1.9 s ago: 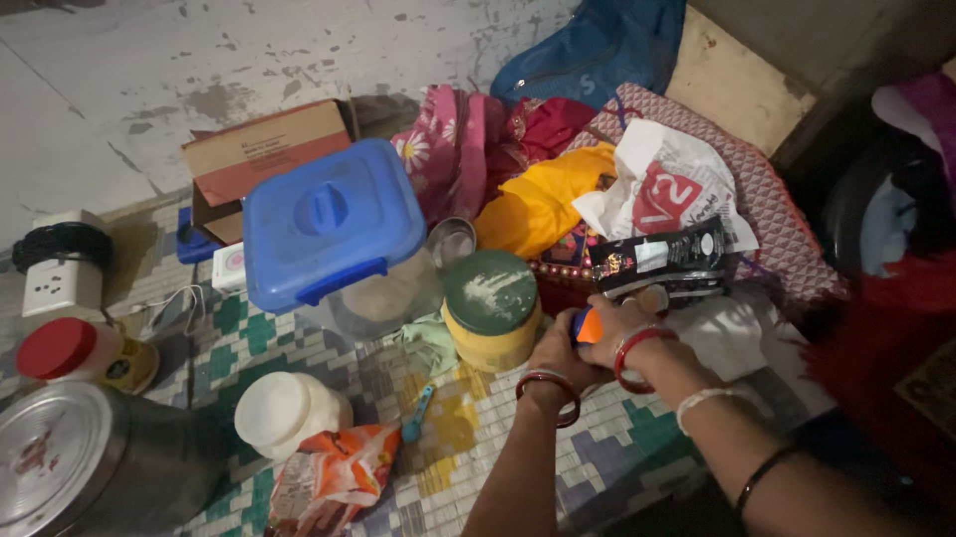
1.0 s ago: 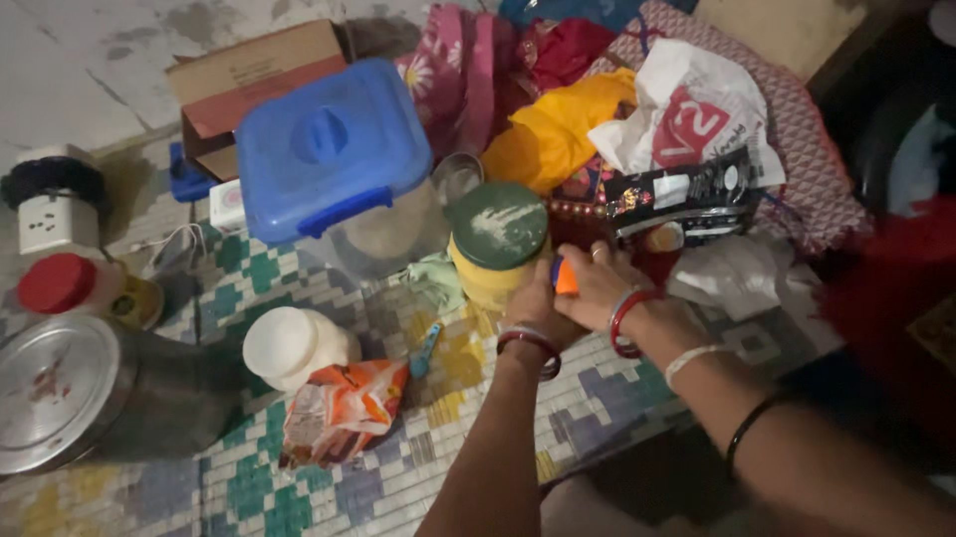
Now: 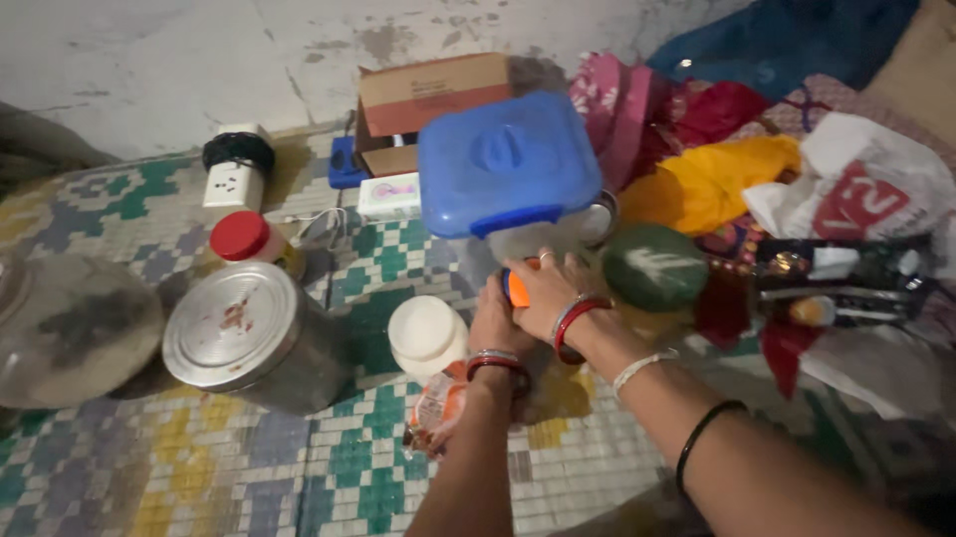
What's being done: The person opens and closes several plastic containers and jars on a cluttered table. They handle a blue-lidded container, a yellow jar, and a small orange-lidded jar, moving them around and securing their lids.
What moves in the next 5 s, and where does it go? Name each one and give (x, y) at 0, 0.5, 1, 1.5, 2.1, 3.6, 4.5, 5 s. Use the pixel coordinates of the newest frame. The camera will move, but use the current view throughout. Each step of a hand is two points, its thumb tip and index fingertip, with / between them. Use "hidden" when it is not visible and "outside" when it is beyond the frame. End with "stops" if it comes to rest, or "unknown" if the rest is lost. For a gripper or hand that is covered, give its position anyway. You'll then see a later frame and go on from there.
small blue jar with orange lid: (518, 294) (516, 270) (524, 270) (525, 262) hidden (523, 262) (534, 268) (537, 265)
left hand: (544, 312)/(502, 266) (539, 284)/(507, 248) (552, 293)/(521, 253) (550, 285)/(521, 246) (548, 285)/(529, 258) (553, 286)/(526, 252) (558, 293)/(538, 257) (558, 294)/(536, 259)
right hand: (518, 312)/(510, 260) (513, 279)/(513, 239) (512, 269)/(523, 247) (508, 254)/(529, 242) (514, 257)/(528, 248) (507, 257)/(522, 238) (517, 261)/(537, 250) (520, 256)/(541, 246)

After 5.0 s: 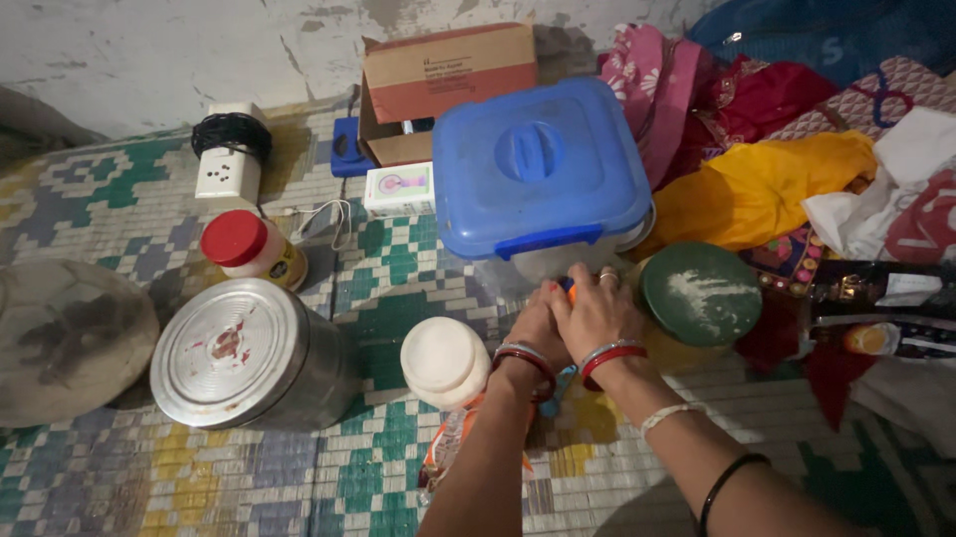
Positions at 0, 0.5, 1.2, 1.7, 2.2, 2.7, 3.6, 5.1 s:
small blue jar with orange lid: (569, 297) (564, 292) (560, 294) (556, 294) (560, 298) (557, 305) (553, 321) hidden
left hand: (593, 332)/(567, 286) (592, 328)/(585, 297) (594, 327)/(573, 286) (588, 324)/(564, 281) (582, 329)/(557, 289) (559, 355)/(531, 299) (593, 375)/(557, 298) (803, 394)/(819, 343)
right hand: (551, 288)/(575, 275) (550, 286)/(570, 274) (558, 281)/(576, 273) (538, 290)/(558, 269) (543, 298)/(558, 268) (541, 317)/(540, 292) (580, 364)/(566, 305) (834, 398)/(843, 356)

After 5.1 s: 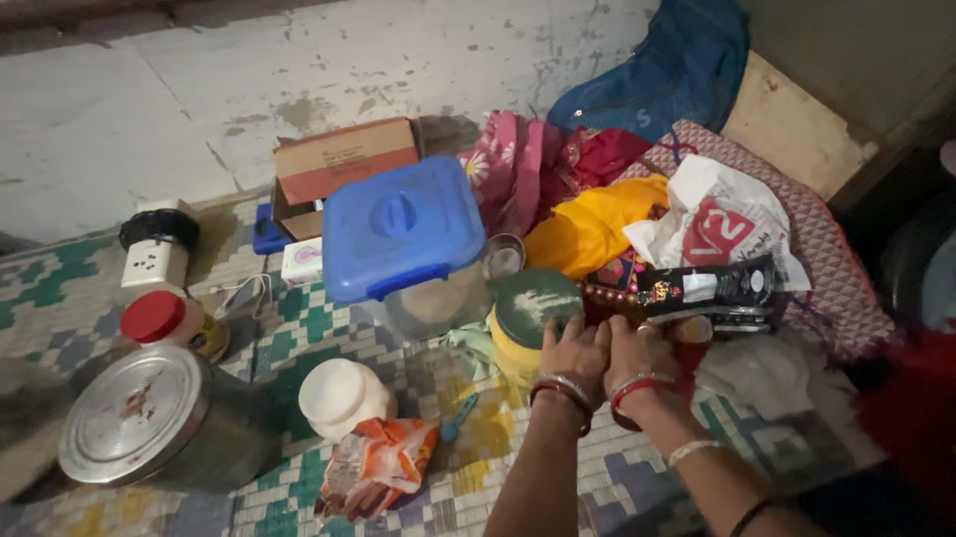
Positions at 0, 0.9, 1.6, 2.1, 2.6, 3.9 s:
small white plastic jar: (345, 400) (345, 400) (345, 400) (351, 383) (357, 367) (355, 364)
left hand: (603, 361)/(606, 320) (467, 336)/(456, 304) (294, 407)/(271, 351) (306, 412)/(293, 352) (346, 388)/(328, 336) (338, 391)/(323, 334)
right hand: (614, 357)/(617, 325) (467, 328)/(445, 294) (266, 388)/(255, 341) (287, 392)/(287, 346) (328, 357)/(349, 323) (311, 361)/(333, 323)

